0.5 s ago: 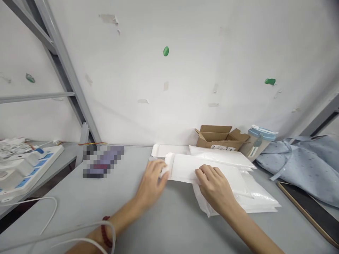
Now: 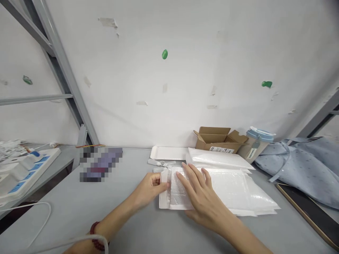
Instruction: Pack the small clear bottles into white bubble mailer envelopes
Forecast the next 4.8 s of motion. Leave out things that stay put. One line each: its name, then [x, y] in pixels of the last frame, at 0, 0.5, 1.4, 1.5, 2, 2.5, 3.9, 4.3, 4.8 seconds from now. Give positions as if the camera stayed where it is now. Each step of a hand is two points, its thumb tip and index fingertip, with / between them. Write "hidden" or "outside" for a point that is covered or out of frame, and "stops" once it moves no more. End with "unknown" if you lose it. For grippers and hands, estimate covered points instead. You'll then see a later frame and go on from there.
white bubble mailer envelope: [206, 190] [206, 198] [221, 194] [221, 195] [214, 198] [215, 198] [223, 190] [215, 194] [214, 198]
small clear bottle: hidden hidden [161, 175] [161, 170] [164, 182] hidden hidden hidden hidden
small clear bottle: [180, 176] [180, 176] [180, 176] [180, 176] [180, 176] [180, 176] [167, 168] [172, 174] [169, 174]
left hand: [174, 184]/[177, 185] [174, 183]/[170, 188] [156, 179]/[156, 182] [155, 174]/[155, 177] [166, 183]/[169, 184] [167, 183]/[174, 188] [160, 169]/[162, 169] [168, 176]/[168, 176] [170, 178]/[170, 172]
right hand: [187, 201]/[177, 174] [185, 203]/[174, 179] [199, 185]/[191, 170] [198, 186]/[190, 172] [193, 194]/[181, 179] [194, 193]/[183, 178] [199, 179]/[195, 164] [196, 187]/[185, 173] [192, 194]/[179, 180]

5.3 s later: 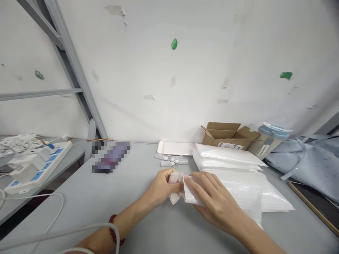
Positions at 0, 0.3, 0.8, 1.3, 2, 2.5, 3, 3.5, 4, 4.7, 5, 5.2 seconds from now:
white bubble mailer envelope: [218, 195] [215, 196] [215, 193] [212, 180] [241, 181] [260, 184] [249, 180] [253, 180] [260, 185] stops
white bubble mailer envelope: [177, 148] [177, 148] [177, 148] [177, 148] [177, 148] [177, 148] [179, 148] [179, 149] [182, 151] [205, 159] [202, 161] [215, 172]
left hand: [191, 185]/[178, 184] [187, 191]/[177, 192] [185, 189]/[177, 187] [184, 179]/[185, 172] [193, 172]/[199, 175] [209, 174]/[208, 185] [181, 152]/[178, 150] [176, 146]/[175, 149] [169, 158]/[171, 157] [182, 173]/[185, 173] [171, 156]/[170, 152] [182, 165]/[181, 166]
right hand: [199, 194]/[185, 180] [197, 197]/[184, 183] [196, 192]/[182, 181] [200, 184]/[185, 172] [217, 175]/[208, 176] [216, 163]/[216, 167] [215, 160]/[213, 165] [215, 160]/[213, 165] [214, 164]/[208, 165] [215, 170]/[211, 178] [209, 174]/[206, 180] [191, 184]/[190, 167]

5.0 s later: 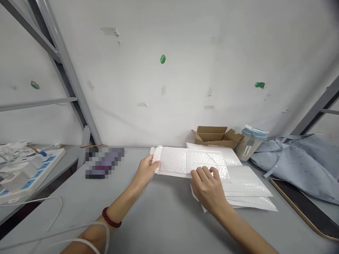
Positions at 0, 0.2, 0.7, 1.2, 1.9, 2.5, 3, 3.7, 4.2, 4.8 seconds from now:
white bubble mailer envelope: [190, 163] [201, 172] [213, 194] [215, 201] [214, 204] [214, 207] [214, 204] [214, 206] [206, 202] [191, 174]
small clear bottle: [154, 160] [154, 160] [154, 160] hidden hidden [153, 161] [153, 157] [172, 180] hidden hidden
left hand: [162, 159]/[162, 156] [172, 167]/[172, 169] [179, 179]/[178, 181] [155, 168]/[158, 164] [156, 166]/[158, 164] [151, 163]/[154, 157] [150, 155]/[149, 155] [174, 179]/[175, 179] [177, 193]/[176, 190] [169, 169]/[173, 167]
right hand: [196, 175]/[194, 180] [181, 185]/[179, 169] [185, 192]/[176, 173] [189, 183]/[184, 170] [188, 187]/[181, 172] [187, 188]/[179, 171] [188, 189]/[180, 172] [188, 192]/[177, 177] [179, 198]/[173, 179] [192, 183]/[177, 171]

